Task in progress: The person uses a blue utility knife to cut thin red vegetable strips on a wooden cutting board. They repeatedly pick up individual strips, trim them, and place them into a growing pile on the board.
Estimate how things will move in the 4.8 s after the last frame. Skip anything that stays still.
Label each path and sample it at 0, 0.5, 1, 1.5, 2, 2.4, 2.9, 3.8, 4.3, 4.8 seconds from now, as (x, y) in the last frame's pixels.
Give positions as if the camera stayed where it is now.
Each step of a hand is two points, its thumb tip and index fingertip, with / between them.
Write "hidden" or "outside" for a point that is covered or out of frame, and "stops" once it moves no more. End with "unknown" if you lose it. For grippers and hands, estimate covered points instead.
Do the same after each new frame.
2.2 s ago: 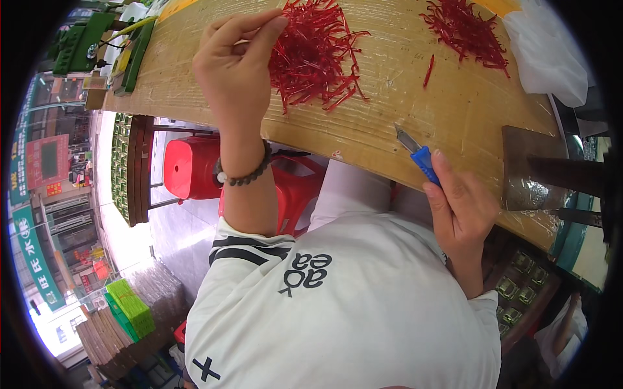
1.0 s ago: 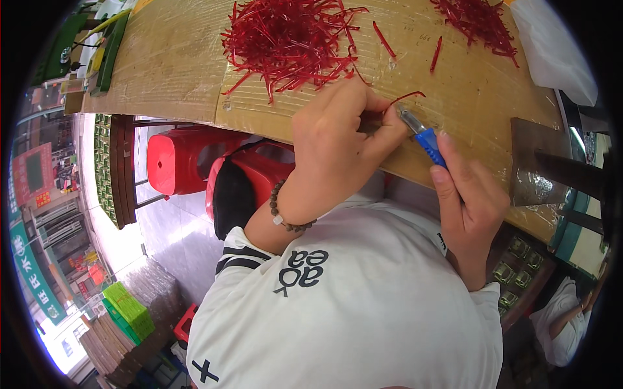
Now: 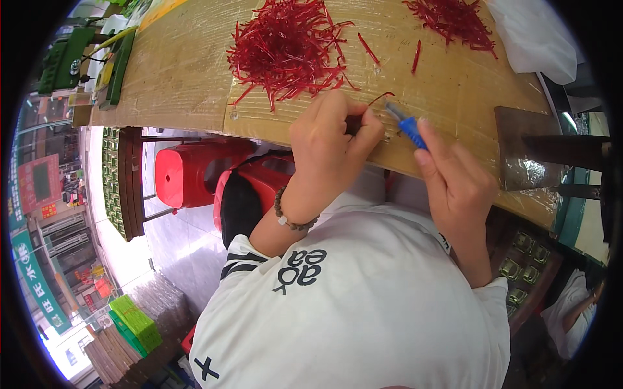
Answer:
blue utility knife: (409, 126) (407, 155) (407, 155) (407, 154) (412, 149) (412, 132) (410, 134) (419, 142) (416, 154) (413, 153)
thin red strip: (369, 49) (367, 48) (366, 48) (370, 52) (366, 44) (387, 91) (387, 97) (387, 92) hidden hidden
left hand: (367, 113)/(357, 113) (400, 3)/outside (354, 42)/(350, 37) (342, 55)/(351, 45) (355, 57)/(349, 49) (368, 103)/(372, 93) (373, 113)/(371, 104) (374, 101)/(372, 98) (380, 23)/(392, 8) (335, 67)/(342, 62)
right hand: (414, 160)/(418, 124) (411, 183)/(419, 147) unknown

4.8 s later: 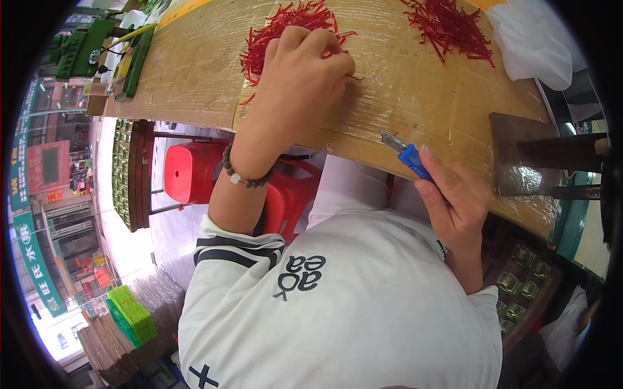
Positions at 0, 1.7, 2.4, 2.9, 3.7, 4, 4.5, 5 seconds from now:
blue utility knife: (409, 156) (414, 139) (410, 130) (410, 137) (414, 133) (413, 134) (416, 130) (436, 146)
thin red strip: (352, 78) (393, 101) hidden hidden hidden hidden hidden hidden
thin red strip: hidden hidden hidden hidden (397, 98) (398, 99) (394, 99) (390, 77)
left hand: (340, 73)/(347, 69) (379, 119)/(373, 119) (410, 44)/(404, 34) (277, 35)/(284, 21) (382, 109)/(378, 102) (381, 109)/(377, 104) (383, 113)/(376, 108) (381, 84)/(375, 66)
right hand: (412, 184)/(420, 147) (419, 166)/(424, 134) (417, 156)/(422, 127) (414, 166)/(421, 134) (424, 161)/(428, 130) (417, 164)/(424, 131) (426, 157)/(429, 126) (430, 173)/(443, 138)

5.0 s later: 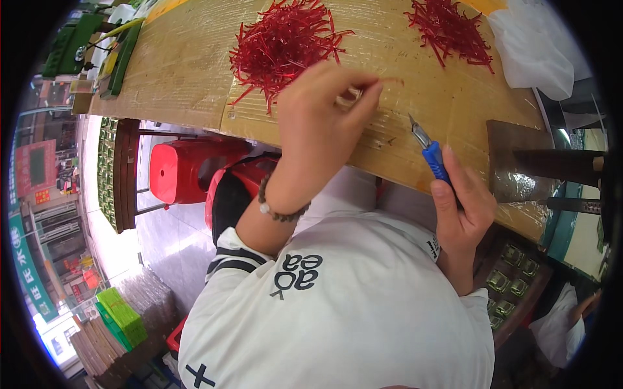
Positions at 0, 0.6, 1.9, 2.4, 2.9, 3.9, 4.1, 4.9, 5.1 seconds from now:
blue utility knife: (432, 153) (420, 153) (420, 148) (413, 146) (413, 137) (408, 146) (408, 145) (415, 144) (414, 146)
thin red strip: hidden hidden (390, 89) (397, 109) (382, 102) hidden hidden hidden hidden
thin red strip: hidden hidden hidden hidden hidden hidden (252, 26) (396, 102) (398, 108)
left hand: (378, 86)/(372, 68) (274, 39)/(263, 26) (365, 92)/(368, 81) (382, 118)/(372, 118) (361, 108)/(355, 110) (256, 40)/(252, 36) (244, 32)/(239, 33) (378, 107)/(374, 100) (381, 112)/(377, 104)
right hand: (425, 179)/(440, 145) (419, 180)/(432, 146) (419, 176)/(433, 142) (414, 173)/(423, 138) (414, 166)/(423, 132) (410, 175)/(420, 140) stops

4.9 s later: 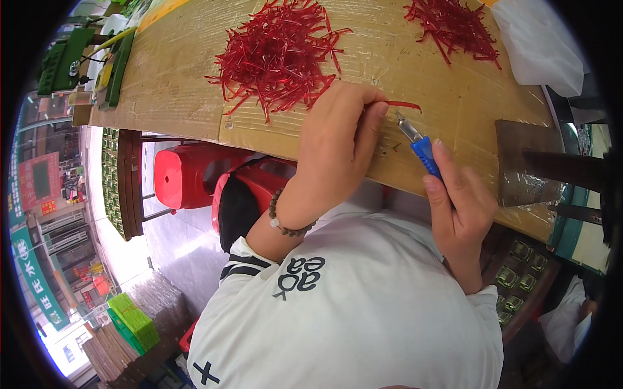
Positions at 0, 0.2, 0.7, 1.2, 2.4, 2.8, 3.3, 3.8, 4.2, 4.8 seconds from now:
blue utility knife: (422, 147) (420, 149) (419, 152) (415, 149) (415, 158) (422, 156) (423, 159) (429, 159) (426, 151) (431, 138)
thin red strip: hidden hidden hidden hidden hidden hidden hidden (412, 111) (413, 110) (399, 111)
left hand: (381, 110)/(377, 102) (384, 115)/(380, 107) (380, 120)/(373, 118) (379, 123)/(373, 123) (289, 19)/(278, 13) (270, 28)/(261, 18) (283, 45)/(283, 28) (390, 120)/(398, 107) (387, 120)/(395, 111) (389, 126)/(383, 119)

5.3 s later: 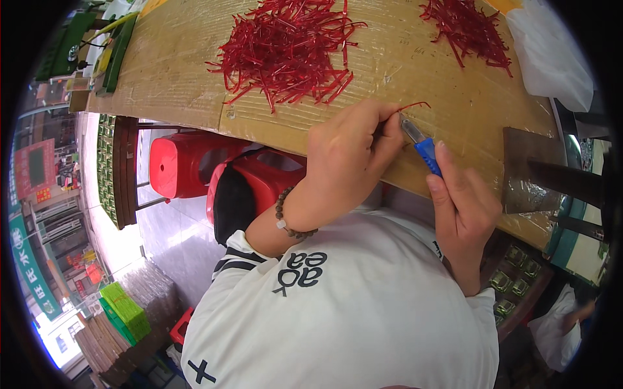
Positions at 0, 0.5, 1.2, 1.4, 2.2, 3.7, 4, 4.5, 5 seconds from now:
blue utility knife: (424, 148) (436, 135) (446, 164) (440, 166) (439, 165) (441, 164) (460, 201) (456, 195) (462, 193)
thin red strip: hidden hidden hidden hidden hidden (275, 31) (435, 196) (434, 192) (440, 189)
left hand: (396, 122)/(390, 113) (396, 120)/(391, 114) (360, 7)/outside (305, 25)/(316, 13) (293, 17)/(281, 13) (269, 37)/(263, 30) (407, 190)/(412, 185) (416, 194)/(416, 186) (422, 192)/(424, 184)
right hand: (429, 178)/(437, 143) (432, 169)/(444, 137) (439, 191)/(458, 157) (433, 194)/(451, 159) (432, 191)/(452, 156) (431, 190)/(455, 155) (429, 202)/(449, 165) (432, 195)/(445, 194) (437, 194)/(447, 186)

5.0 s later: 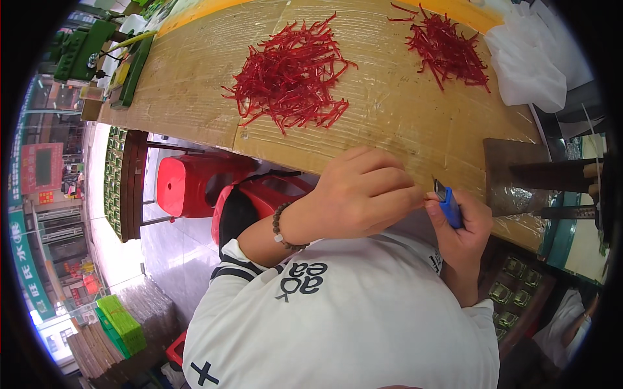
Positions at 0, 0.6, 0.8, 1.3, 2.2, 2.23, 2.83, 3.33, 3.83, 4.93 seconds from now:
blue utility knife: (448, 201) (450, 213) (452, 231) (453, 198) (401, 158) (401, 157) (460, 165) (450, 182) (472, 179) (457, 188)
thin red strip: (427, 198) (424, 204) (426, 213) (413, 181) (386, 125) (385, 124) (410, 161) (421, 183) (418, 109) hidden
left hand: (411, 203)/(411, 194) (405, 212)/(412, 202) (412, 219)/(411, 218) (404, 187)/(403, 181) (374, 138)/(371, 135) (375, 138)/(371, 135) (391, 165)/(399, 152) (409, 188)/(413, 177) (404, 114)/(406, 104) (291, 62)/(284, 57)
right hand: (425, 204)/(433, 196) (432, 211)/(434, 202) (427, 215)/(432, 210) (425, 201)/(441, 185) (409, 187)/(411, 155) (408, 187)/(411, 155) (430, 176)/(434, 161) (422, 186)/(427, 182) (436, 189)/(443, 169) (428, 202)/(440, 181)

